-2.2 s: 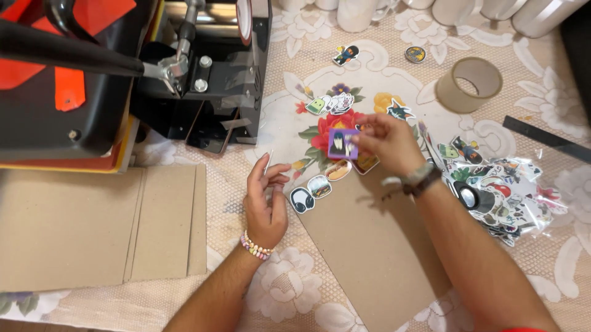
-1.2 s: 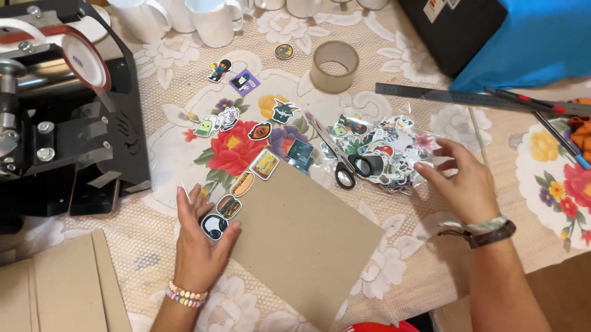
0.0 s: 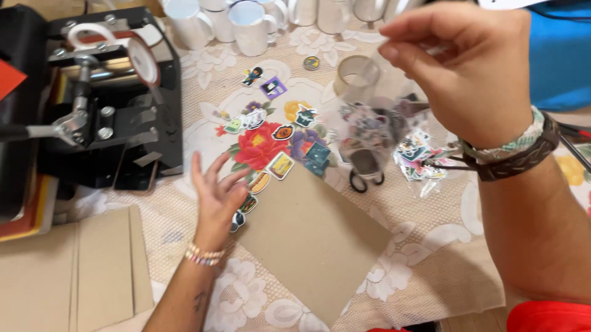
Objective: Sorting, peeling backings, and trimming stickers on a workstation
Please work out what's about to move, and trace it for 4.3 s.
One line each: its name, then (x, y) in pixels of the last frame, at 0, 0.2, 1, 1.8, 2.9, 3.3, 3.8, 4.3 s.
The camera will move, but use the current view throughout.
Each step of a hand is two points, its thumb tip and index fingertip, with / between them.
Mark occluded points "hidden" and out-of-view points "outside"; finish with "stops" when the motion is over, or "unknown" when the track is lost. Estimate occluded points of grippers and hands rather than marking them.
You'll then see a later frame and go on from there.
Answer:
clear plastic bag: (379, 115) (280, 101) (205, 122) (181, 79) (419, 66) hidden hidden hidden
bunch of assorted stickers: (371, 134) (270, 130) (187, 120) (234, 132) stops
dark rounded-square sticker: hidden hidden hidden (230, 144) (230, 162) stops
left hand: (243, 189)/(198, 153) (240, 163)/(202, 132) (169, 136)/(104, 60) (176, 92)/(123, 4) (206, 170)/(160, 143) (202, 185)/(163, 161) (201, 189)/(166, 166) (209, 193)/(176, 172)
right hand: (380, 42)/(387, 30) (305, 27)/(306, 12) (258, 114)/(259, 105) (259, 120)/(263, 116) (421, 82)/(429, 84) (420, 89)/(464, 84) (261, 139)/(267, 126) (286, 169)/(286, 161)

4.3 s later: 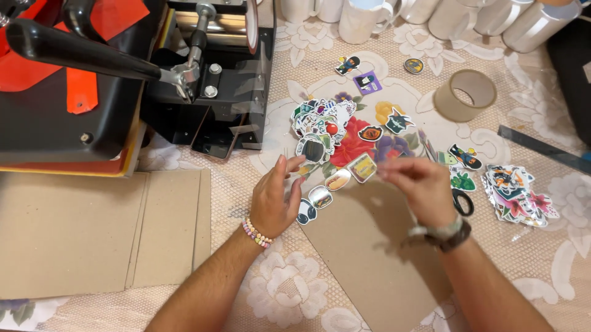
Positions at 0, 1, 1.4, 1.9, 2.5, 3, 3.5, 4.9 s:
teacup sticker: (383, 169) (366, 270) (370, 270) (371, 273) (373, 266) (388, 304) (386, 294) (362, 234)
left hand: (296, 179)/(282, 151) (339, 301)/(352, 301) (338, 306)/(352, 305) (342, 308)/(355, 309) (362, 268)/(320, 217) (372, 305)/(359, 321) (369, 296)/(362, 308) (355, 235)/(317, 185)
right hand: (380, 174)/(383, 166) (385, 277)/(379, 272) (389, 266)/(378, 267) (387, 265)/(380, 269) (390, 271)/(380, 265) (406, 289)/(387, 294) (391, 290)/(393, 284) (367, 238)/(370, 234)

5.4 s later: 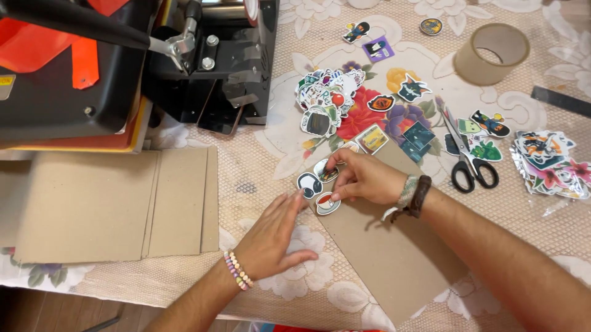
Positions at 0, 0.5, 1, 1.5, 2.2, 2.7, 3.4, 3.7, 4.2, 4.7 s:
black-handled scissors: (464, 155) (464, 155) (464, 155) (464, 155) (464, 155) (455, 148) (434, 213) (428, 215) (438, 216) (412, 255)
strip of clear tape: hidden hidden hidden hidden hidden hidden hidden (383, 225) (388, 225) (397, 213)
left hand: (318, 258)/(300, 195) (314, 273)/(304, 203) (313, 272)/(304, 204) (314, 271)/(311, 207) (303, 255)/(298, 190) (301, 206)/(298, 186) (379, 234)/(385, 212) (382, 238)/(388, 217) (382, 229)/(380, 220) (387, 221)/(389, 214)
right hand: (330, 199)/(331, 174) (326, 199)/(324, 173) (325, 200)/(324, 173) (321, 203)/(331, 177) (333, 191)/(347, 182) (466, 177)/(461, 153) (399, 232)/(422, 224) (396, 230)/(416, 226) (403, 231)/(420, 223) (385, 282)/(408, 271)

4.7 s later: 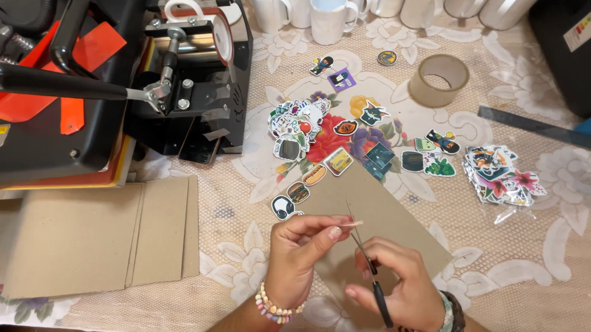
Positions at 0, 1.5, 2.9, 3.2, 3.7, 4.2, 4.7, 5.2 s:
dark rounded-square sticker: (288, 149) (288, 149) (291, 146) (304, 147) (342, 252) (354, 277) (356, 278) (357, 272)
black-handled scissors: (368, 261) (349, 234) (445, 176) stops
strip of clear tape: (349, 224) (329, 217) hidden hidden hidden hidden hidden hidden
left hand: (340, 232)/(343, 225) (335, 221)/(331, 210) (254, 177)/(230, 154) (260, 182)/(236, 156) (293, 290)/(289, 296) (343, 298)/(354, 286) (345, 296)/(356, 280) (340, 277)/(343, 274)
right hand: (344, 288)/(364, 276) (367, 237)/(363, 238) (294, 152)/(295, 137) (308, 152)/(309, 135) (362, 243)/(352, 243) (375, 272)/(368, 267) (376, 274)/(370, 269) (380, 271)/(371, 267)

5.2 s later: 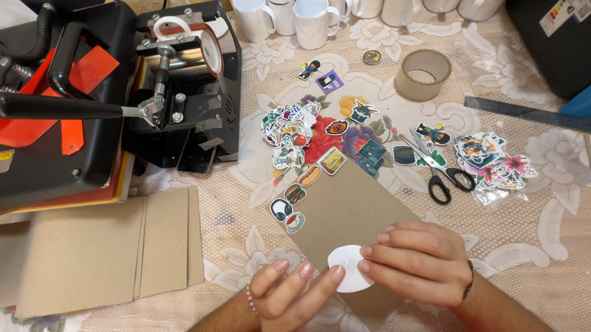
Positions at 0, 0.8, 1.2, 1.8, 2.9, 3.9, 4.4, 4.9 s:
dark rounded-square sticker: (350, 268) (308, 206) stops
left hand: (334, 274)/(337, 272) (297, 246)/(275, 190) (302, 255)/(279, 197) (307, 262)/(292, 204) (286, 168)/(255, 132) (273, 152)/(241, 122) (271, 153)/(244, 121) (264, 143)/(264, 133)
right hand: (372, 266)/(362, 263) (321, 205)/(319, 180) (314, 207)/(320, 181) (305, 209)/(322, 185) (351, 178)/(351, 167) (327, 104)/(327, 90) (320, 128)/(313, 99) (407, 148)/(414, 133)

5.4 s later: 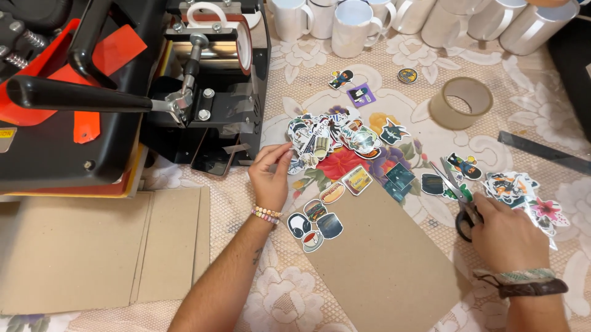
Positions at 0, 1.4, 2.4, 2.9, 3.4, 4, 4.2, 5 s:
black-handled scissors: (462, 201) (391, 248) (397, 229) (390, 220) (496, 194) (492, 205) stops
strip of clear tape: hidden (367, 201) (365, 188) (364, 196) hidden hidden hidden hidden
olive-green striped sticker: (321, 147) (321, 147) (321, 147) (321, 147) (321, 147) (321, 147) (322, 143) (394, 214)
left hand: (289, 152)/(291, 144) (363, 205)/(367, 196) (372, 212)/(368, 185) (364, 203)/(363, 188) (272, 191)/(260, 169) (267, 189)/(263, 169) (267, 189)/(263, 168) (283, 202)/(279, 177)
right hand: (468, 218)/(475, 201) (366, 259)/(374, 248) (392, 235)/(394, 229) (396, 228)/(398, 227) (495, 216)/(508, 192) (325, 151)/(328, 132) (318, 151)/(322, 136) (379, 210)/(383, 207)

